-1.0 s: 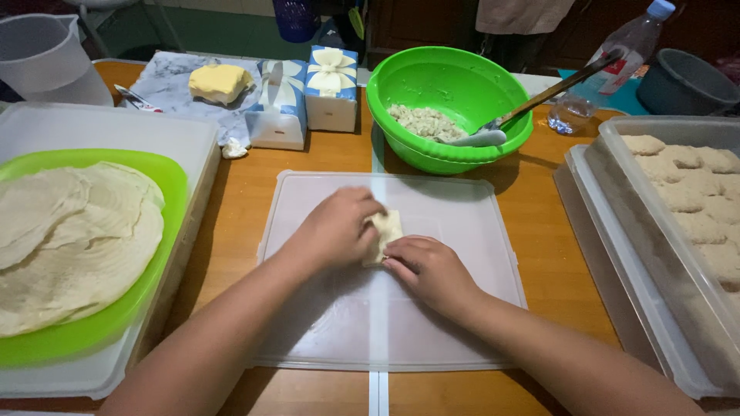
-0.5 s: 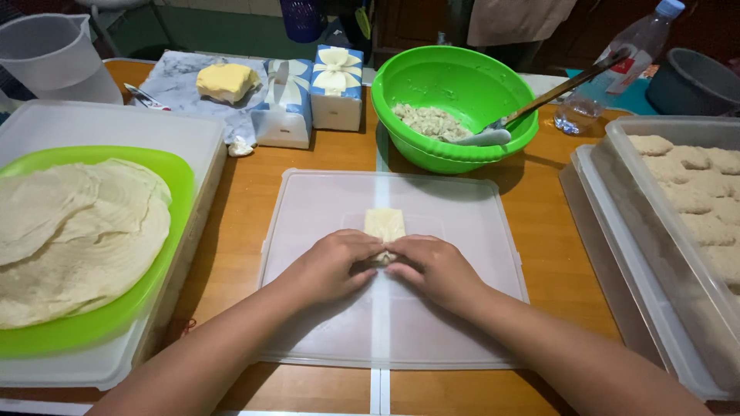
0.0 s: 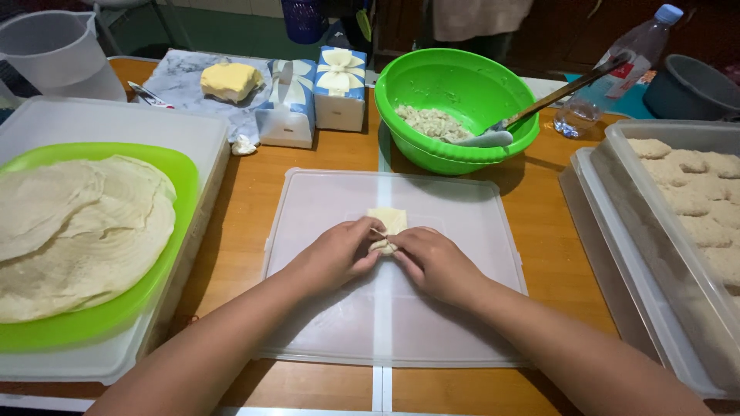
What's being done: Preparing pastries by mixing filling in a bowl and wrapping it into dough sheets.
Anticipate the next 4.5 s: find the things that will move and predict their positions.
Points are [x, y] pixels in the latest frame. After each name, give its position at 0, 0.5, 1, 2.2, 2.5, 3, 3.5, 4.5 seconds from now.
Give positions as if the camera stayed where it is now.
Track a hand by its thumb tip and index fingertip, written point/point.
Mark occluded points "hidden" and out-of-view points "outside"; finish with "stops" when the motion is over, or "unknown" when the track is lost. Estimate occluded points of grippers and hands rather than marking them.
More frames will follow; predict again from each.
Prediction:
folded dough wrapper with filling: [386, 233] [387, 234] [390, 229] [387, 226] [387, 226] [390, 215] [385, 213] [401, 198]
left hand: [379, 254]/[382, 231] [381, 262]/[384, 243] [382, 236]/[382, 226] [378, 221]/[377, 218] [377, 247]/[378, 221] [379, 217]/[375, 214] [376, 201]/[378, 191] [392, 195]/[400, 192]
right hand: [397, 258]/[389, 242] [398, 258]/[388, 244] [402, 235]/[397, 223] [400, 236]/[397, 223] [401, 245]/[397, 222] [400, 218]/[397, 211] [396, 206]/[398, 196] [415, 195]/[404, 190]

